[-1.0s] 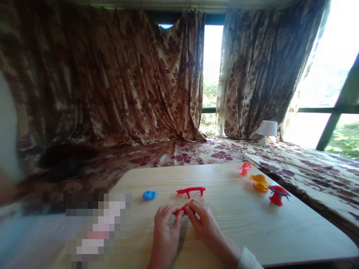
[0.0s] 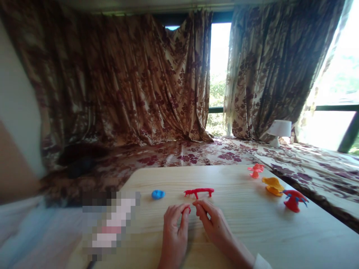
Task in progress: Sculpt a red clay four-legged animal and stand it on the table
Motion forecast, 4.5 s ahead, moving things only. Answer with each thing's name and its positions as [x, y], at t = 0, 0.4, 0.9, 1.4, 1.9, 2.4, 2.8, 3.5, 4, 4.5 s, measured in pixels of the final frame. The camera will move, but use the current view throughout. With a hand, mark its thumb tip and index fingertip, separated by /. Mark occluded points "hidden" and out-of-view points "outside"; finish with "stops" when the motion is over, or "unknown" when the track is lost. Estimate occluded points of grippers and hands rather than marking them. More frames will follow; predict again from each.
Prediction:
red clay animal figure: [199, 191] [199, 191] [199, 191] [202, 173] [200, 179] stops
small red clay lump: [188, 210] [179, 209] [170, 207] [167, 201] stops
left hand: [186, 210]/[191, 206] [181, 207]/[183, 204] [171, 199]/[176, 195] [186, 171]/[187, 173] [191, 178]/[191, 179] [188, 177]/[189, 180] [188, 178]/[190, 181] [190, 178]/[193, 179] [193, 180]/[195, 177] [192, 180]/[195, 176]
right hand: [197, 206]/[191, 208] [198, 206]/[192, 205] [206, 191]/[200, 188] [204, 174]/[201, 177] [203, 180]/[200, 184] [200, 181]/[197, 184] [200, 181]/[198, 184] [202, 178]/[199, 182] stops

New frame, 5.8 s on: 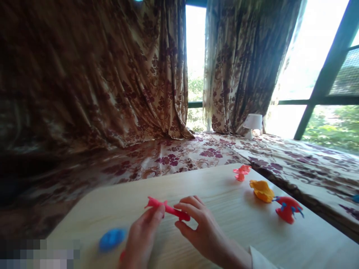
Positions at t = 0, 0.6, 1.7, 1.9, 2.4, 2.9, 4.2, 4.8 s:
red clay animal figure: [169, 209] [164, 204] [176, 200] [172, 205] [175, 205] [174, 205] [201, 178] [203, 189]
left hand: [165, 206]/[165, 206] [155, 201]/[159, 203] [167, 209]/[169, 207] [167, 209]/[169, 208] [166, 208]/[170, 208] [167, 209]/[171, 215] [173, 218]/[174, 214] [174, 220]/[175, 216]
right hand: [177, 222]/[171, 211] [191, 200]/[187, 209] [177, 207]/[176, 215] [175, 210]/[174, 218] [176, 208]/[175, 216] [179, 210]/[176, 214] [207, 179]/[205, 179] [208, 186]/[204, 186]

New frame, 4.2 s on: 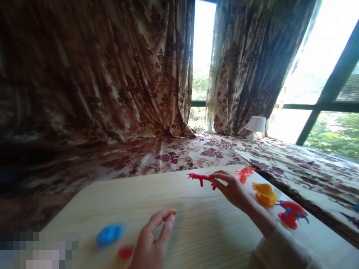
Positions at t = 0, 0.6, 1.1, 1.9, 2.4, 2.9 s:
red clay animal figure: [204, 178] [205, 189] [189, 193] [178, 214] [178, 219] [177, 219]
left hand: [175, 217]/[176, 213] [176, 219]/[176, 215] [163, 209]/[165, 203] [170, 219]/[175, 213] [167, 223]/[172, 216] [162, 217]/[165, 205]
right hand: [211, 180]/[208, 179] [211, 187]/[207, 187] [197, 194]/[193, 195] [189, 215]/[182, 217] [190, 219]/[179, 218] [196, 210]/[191, 207]

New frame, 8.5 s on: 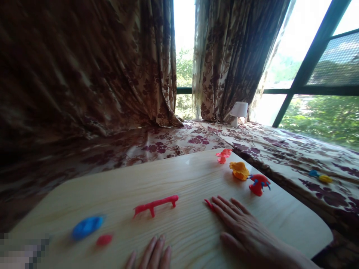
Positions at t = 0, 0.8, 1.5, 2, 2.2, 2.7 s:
thin red clay strip: [210, 205] [181, 204] [159, 196] [159, 194] [161, 194] [159, 200]
right hand: [223, 237]/[211, 206] [187, 203]/[186, 209] [164, 191]/[160, 200] [168, 186]/[169, 194] [170, 184]/[168, 193] [165, 193]/[162, 198]

